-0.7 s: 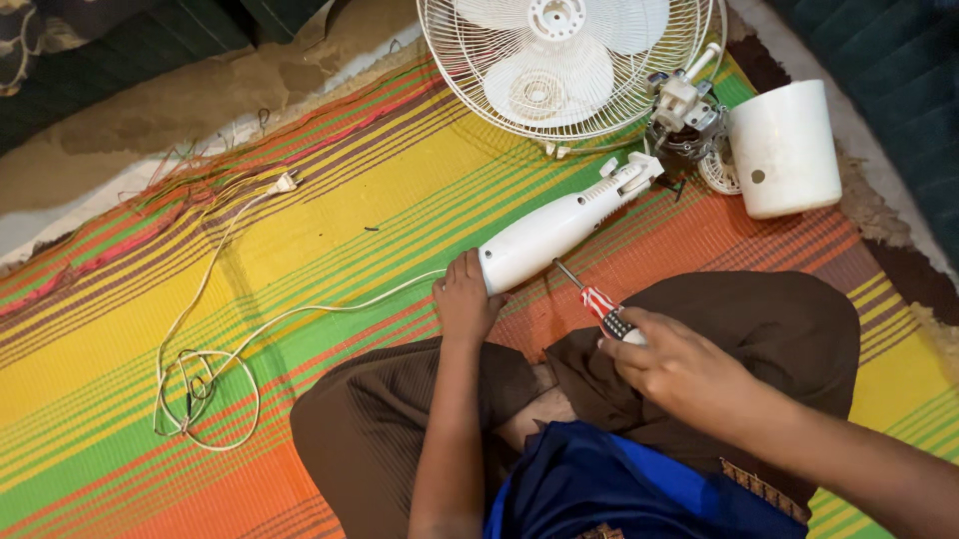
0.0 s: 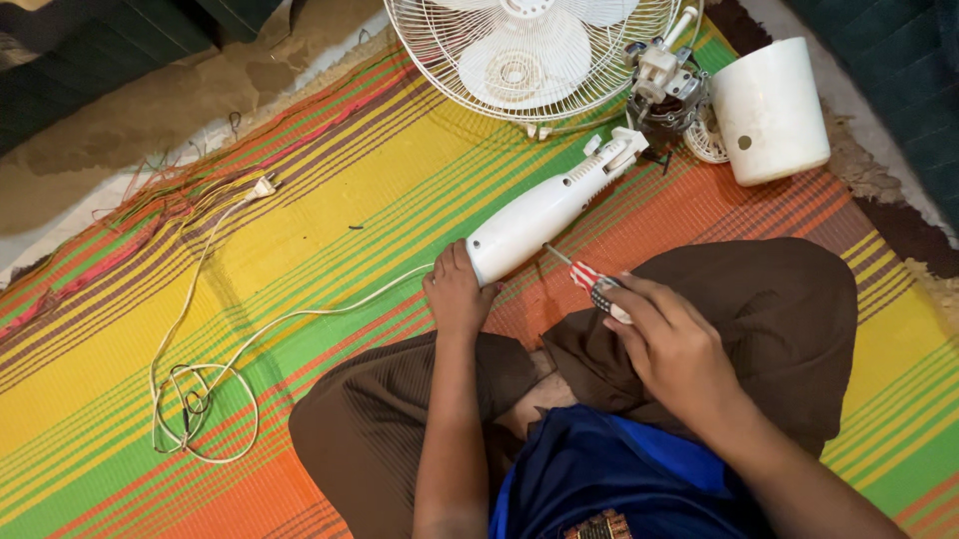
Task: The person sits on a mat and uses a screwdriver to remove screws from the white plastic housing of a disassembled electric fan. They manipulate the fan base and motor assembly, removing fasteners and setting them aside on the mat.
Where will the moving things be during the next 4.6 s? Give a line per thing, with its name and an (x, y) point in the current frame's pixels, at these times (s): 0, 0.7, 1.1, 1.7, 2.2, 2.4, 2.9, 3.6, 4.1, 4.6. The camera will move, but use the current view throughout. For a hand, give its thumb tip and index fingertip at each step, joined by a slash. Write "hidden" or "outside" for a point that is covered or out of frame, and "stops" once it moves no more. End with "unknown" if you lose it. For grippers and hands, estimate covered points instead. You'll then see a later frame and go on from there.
red and white screwdriver: (593, 284) (568, 265) (561, 263) (569, 239) (576, 258) (568, 273) (574, 260) (573, 275) (581, 294) (590, 312)
left hand: (499, 289)/(459, 241) (498, 290)/(460, 242) (539, 270)/(506, 221) (554, 262)/(550, 224) (569, 289)/(567, 241) (565, 282)/(558, 238) (578, 289)/(566, 237) (572, 288)/(564, 245) (577, 278)/(559, 261) (595, 304)/(590, 274)
right hand: (613, 323)/(612, 290) (605, 293)/(573, 264) (613, 285)/(569, 269) (587, 280)/(562, 245) (593, 294)/(575, 270) (598, 290)/(571, 258) (587, 285)/(586, 260) (586, 295)/(584, 273) (557, 327)/(568, 296) (566, 344)/(573, 329)

